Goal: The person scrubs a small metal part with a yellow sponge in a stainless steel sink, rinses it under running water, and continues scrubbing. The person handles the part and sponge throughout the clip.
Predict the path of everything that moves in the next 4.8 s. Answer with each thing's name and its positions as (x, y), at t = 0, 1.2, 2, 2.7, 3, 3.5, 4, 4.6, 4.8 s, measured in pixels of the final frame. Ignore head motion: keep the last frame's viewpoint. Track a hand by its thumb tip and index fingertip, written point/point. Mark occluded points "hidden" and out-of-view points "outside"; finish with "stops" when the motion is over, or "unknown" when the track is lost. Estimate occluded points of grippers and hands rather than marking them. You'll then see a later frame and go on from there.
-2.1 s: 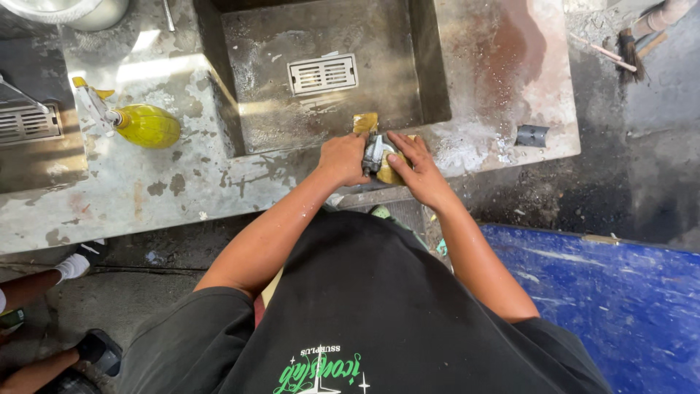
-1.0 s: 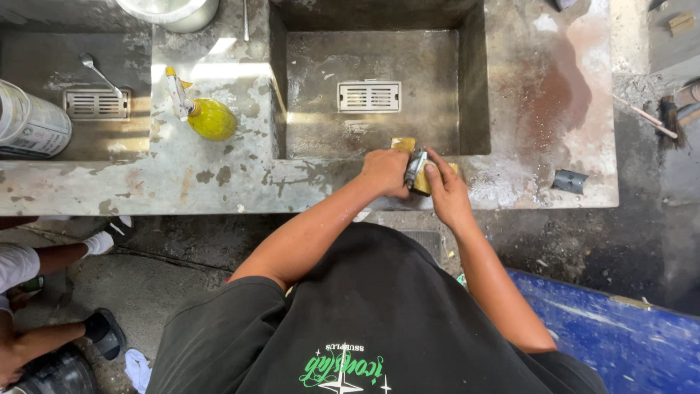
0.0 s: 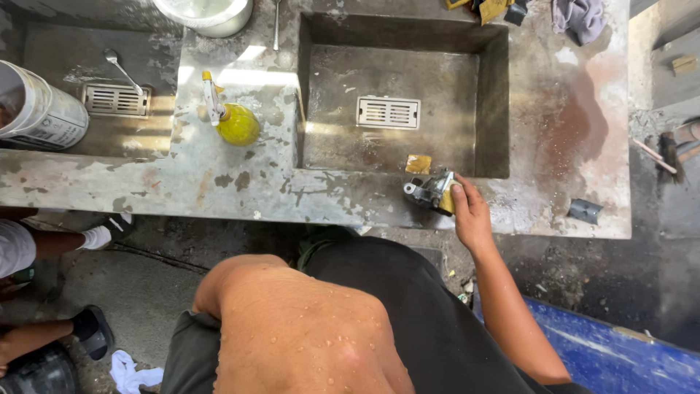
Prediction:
yellow and black scrubbing pad: (447, 198) (438, 197) (434, 201) (433, 200) (433, 197) (435, 205) (430, 197) (436, 210) (429, 192)
left hand: outside (427, 225)/(435, 159) (439, 215)/(428, 179) (433, 210)/(428, 176) (436, 214)/(434, 174) (433, 212)/(432, 175) (430, 215)/(429, 178) stops
right hand: (455, 187)/(453, 177) (447, 188)/(445, 177) (437, 189)/(444, 168) stops

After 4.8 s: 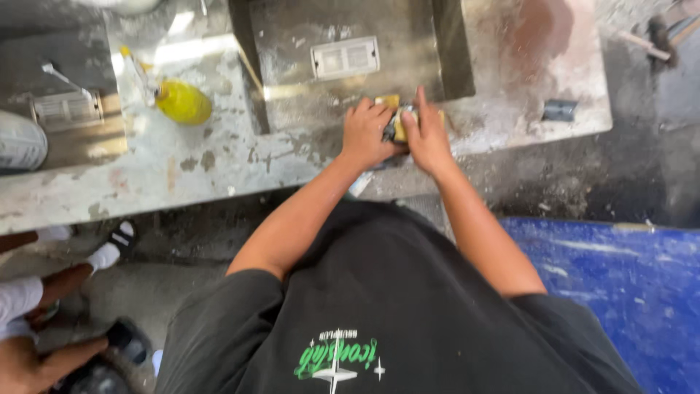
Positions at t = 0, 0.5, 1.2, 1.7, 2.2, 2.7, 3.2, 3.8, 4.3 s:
small metal part: (395, 125) (393, 132) (381, 152) (388, 150) (401, 148) (401, 140) (398, 134) (393, 128) (393, 139)
yellow and black scrubbing pad: (401, 129) (399, 155) (394, 167) (401, 149) (413, 144) hidden hidden hidden hidden
left hand: (402, 149)/(396, 113) (389, 148)/(392, 114) (390, 176)/(379, 128) (393, 172)/(386, 125) (408, 166)/(392, 121) (398, 146)/(393, 127) (410, 159)/(390, 122) (389, 142)/(385, 124) (394, 143)/(393, 122)
right hand: (412, 126)/(425, 99) (405, 142)/(422, 115) (396, 159)/(398, 147) (407, 148)/(402, 135) (415, 140)/(411, 128) (407, 134)/(409, 113) (419, 117)/(419, 100) (386, 129)/(419, 82) (370, 134)/(403, 73)

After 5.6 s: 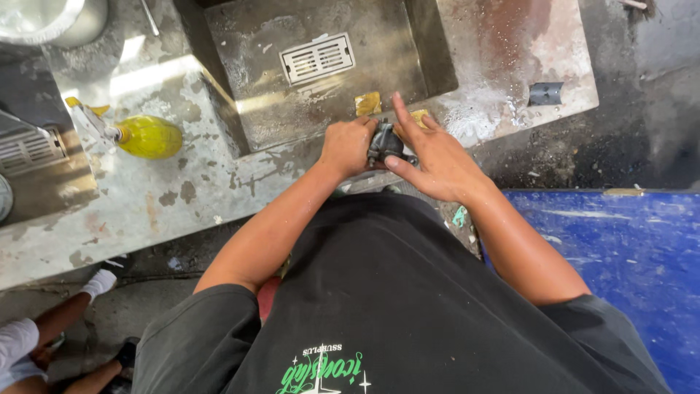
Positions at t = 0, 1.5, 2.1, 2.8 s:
small metal part: (384, 143) (385, 139) (387, 143) (366, 173)
yellow and black scrubbing pad: hidden (395, 140) (405, 139) (385, 173)
left hand: (390, 166)/(375, 126) (390, 164)/(376, 126) (400, 170)/(369, 134) (360, 167)/(364, 144)
right hand: (382, 158)/(397, 89) (382, 154)/(400, 87) (413, 125)/(402, 112) (378, 181)/(393, 134)

